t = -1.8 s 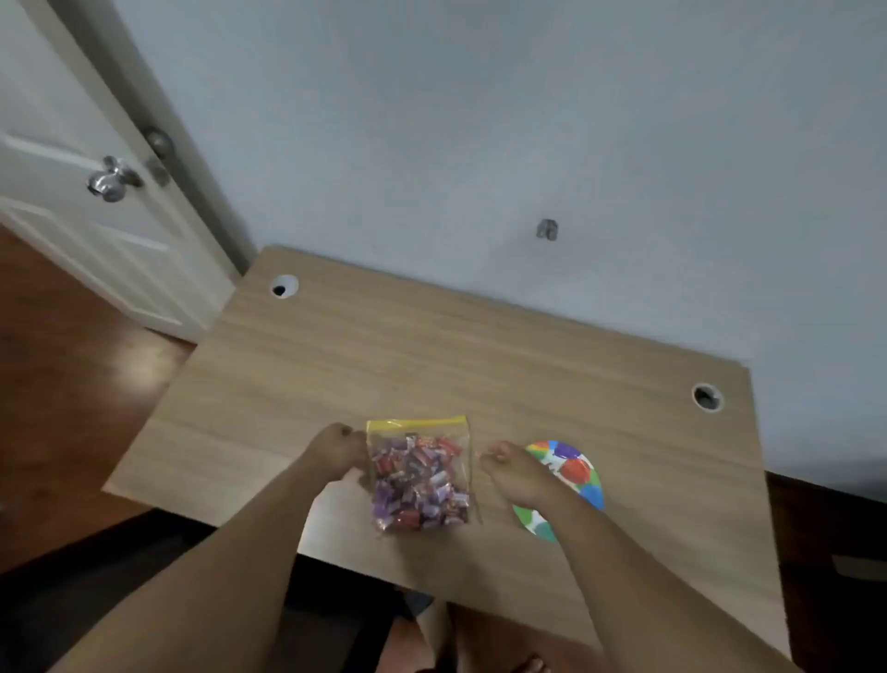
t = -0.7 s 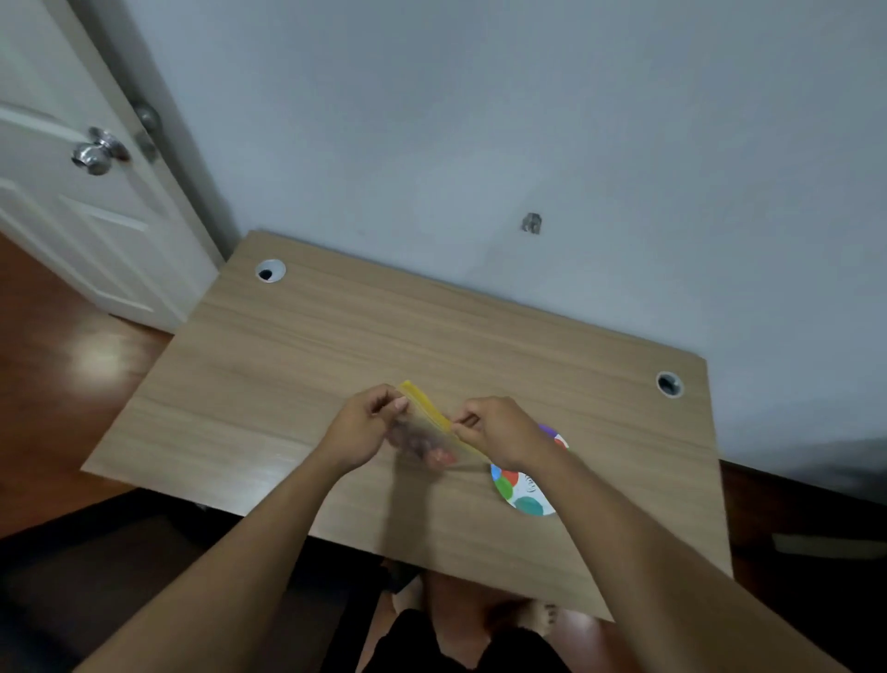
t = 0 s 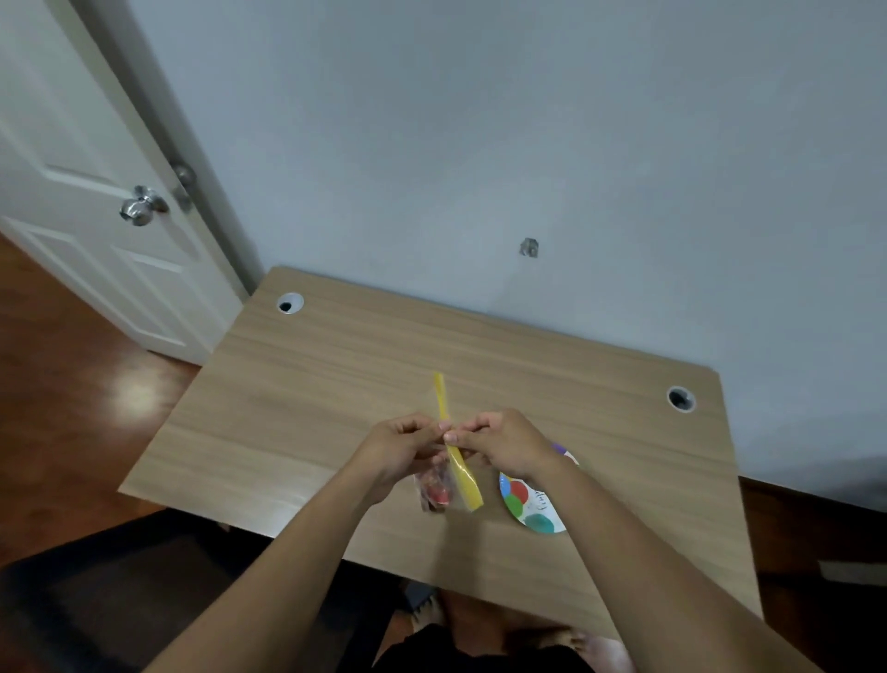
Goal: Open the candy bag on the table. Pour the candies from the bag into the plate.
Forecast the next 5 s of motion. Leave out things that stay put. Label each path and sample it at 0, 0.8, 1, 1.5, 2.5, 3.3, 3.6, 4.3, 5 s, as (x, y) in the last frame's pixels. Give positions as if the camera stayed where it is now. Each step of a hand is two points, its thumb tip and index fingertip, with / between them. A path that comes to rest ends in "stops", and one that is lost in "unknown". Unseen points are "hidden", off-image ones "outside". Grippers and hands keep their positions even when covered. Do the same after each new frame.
clear candy bag with yellow zip: (446, 462) (502, 441) (501, 425) (509, 422) (559, 444) (539, 526) (539, 531) (542, 537) (554, 542)
left hand: (448, 426)/(446, 431) (480, 416)/(491, 431) (471, 415)/(487, 422) (446, 417)/(452, 428) (533, 407)/(549, 421) (530, 503)/(533, 507) (526, 509)/(528, 521) (531, 510)/(526, 523) (541, 516)/(538, 535)
right hand: (448, 440)/(455, 442) (513, 417)/(508, 425) (532, 414)/(525, 422) (559, 386)/(562, 394) (648, 395)/(588, 411) (557, 504)/(546, 523) (557, 511)/(550, 518) (559, 517)/(548, 533) (575, 530)/(565, 541)

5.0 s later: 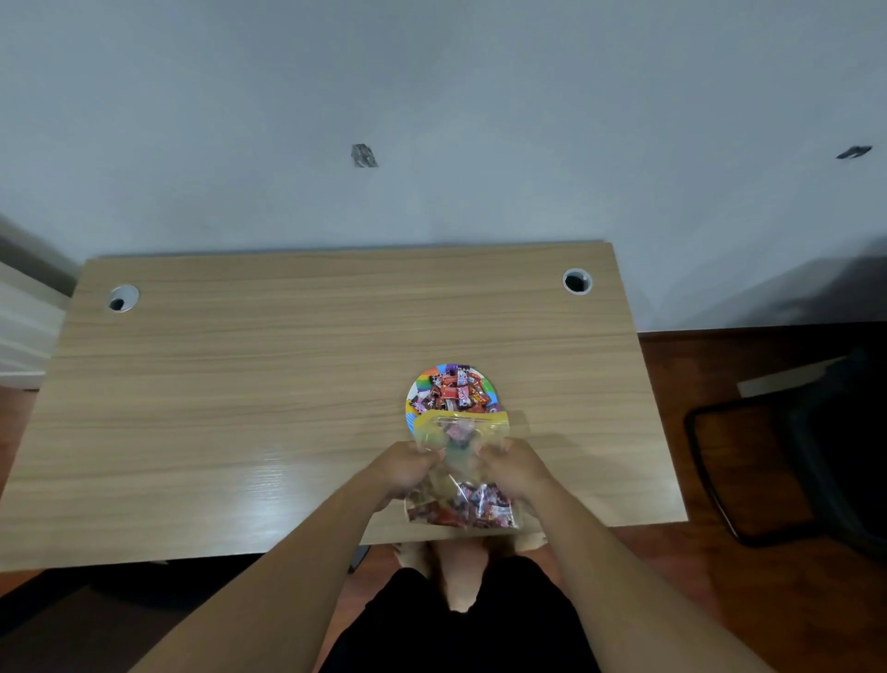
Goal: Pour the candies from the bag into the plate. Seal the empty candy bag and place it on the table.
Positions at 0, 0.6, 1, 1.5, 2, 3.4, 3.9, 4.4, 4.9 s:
clear candy bag with yellow zip: (462, 469) (455, 474) (451, 466) (438, 443) (396, 369) (316, 331) (283, 314) (275, 328) (296, 374)
left hand: (442, 450)/(445, 468) (437, 467)/(435, 473) (396, 420)/(425, 448) (378, 417)/(387, 422) (322, 351)/(313, 358) (248, 281)/(249, 295) (180, 266)/(186, 279) (160, 287)/(166, 299) (186, 344)/(195, 353)
right hand: (480, 451)/(474, 463) (474, 455)/(470, 464) (472, 447)/(465, 457) (457, 421)/(452, 431) (433, 378)/(430, 378) (254, 301)/(301, 306) (248, 298)/(285, 304) (258, 324)/(296, 324) (278, 368)/(332, 369)

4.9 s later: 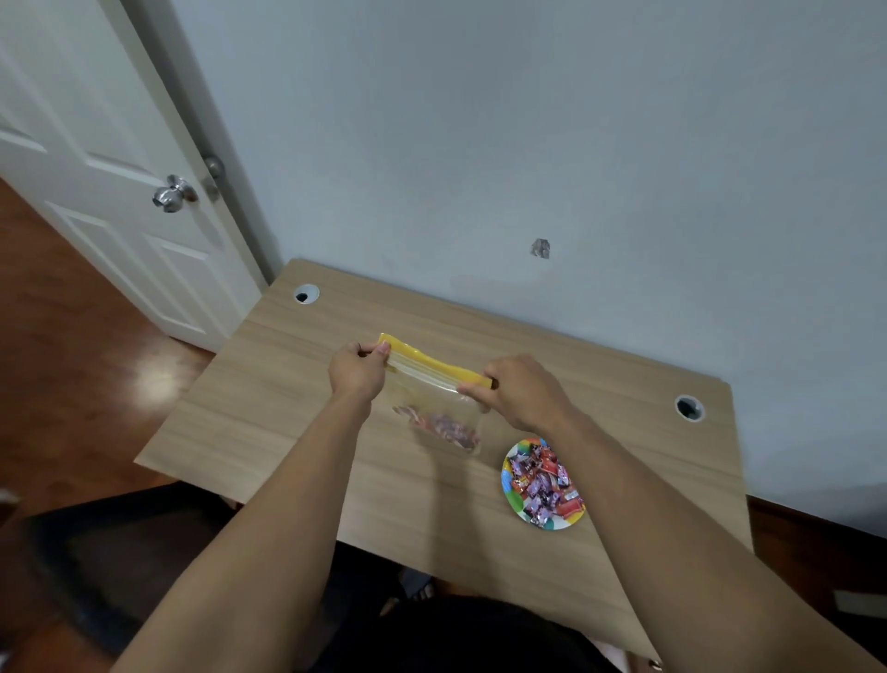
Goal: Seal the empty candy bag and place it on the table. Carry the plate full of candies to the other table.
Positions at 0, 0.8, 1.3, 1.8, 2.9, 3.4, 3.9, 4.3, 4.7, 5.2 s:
clear candy bag with yellow zip: (437, 397) (432, 443) (444, 417) (436, 417) (436, 417) (436, 417) (436, 417) (436, 417) hidden hidden
colorful birthday paper plate: (545, 484) (545, 484) (545, 484) (545, 484) (610, 459) (710, 520) outside outside outside hidden
left hand: (383, 343)/(382, 352) (378, 406)/(383, 412) (437, 409)/(441, 412) (495, 470)/(491, 465) (565, 448)/(569, 435) (657, 497)/(664, 485) outside outside outside unknown
right hand: (458, 384)/(492, 401) (502, 439)/(494, 443) (593, 468)/(593, 469) (595, 506)/(589, 513) (656, 491)/(656, 499) (771, 570)/(769, 576) outside outside outside unknown

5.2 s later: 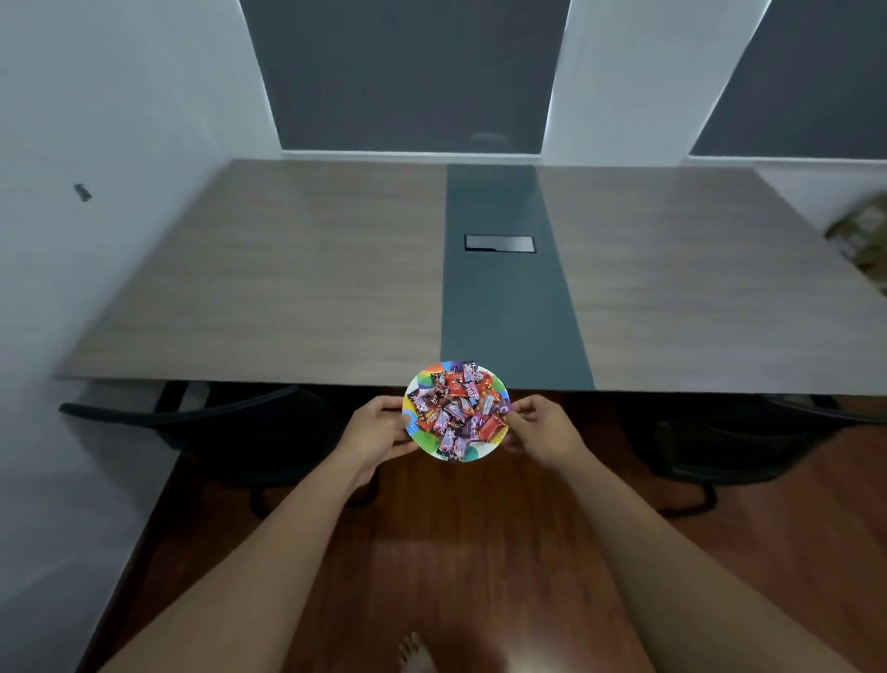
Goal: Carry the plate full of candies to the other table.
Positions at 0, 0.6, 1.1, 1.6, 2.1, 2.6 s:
colorful birthday paper plate: (456, 411) (516, 311) (521, 276) (513, 237) (505, 223) (500, 238)
left hand: (412, 418)/(410, 407) (480, 315)/(479, 308) (490, 279)/(489, 277) (482, 239)/(484, 239) (479, 222)/(479, 222) (477, 236)/(475, 239)
right hand: (503, 413)/(509, 417) (556, 315)/(559, 321) (557, 275)/(558, 281) (542, 235)/(544, 242) (530, 226)/(532, 229) (524, 239)/(525, 244)

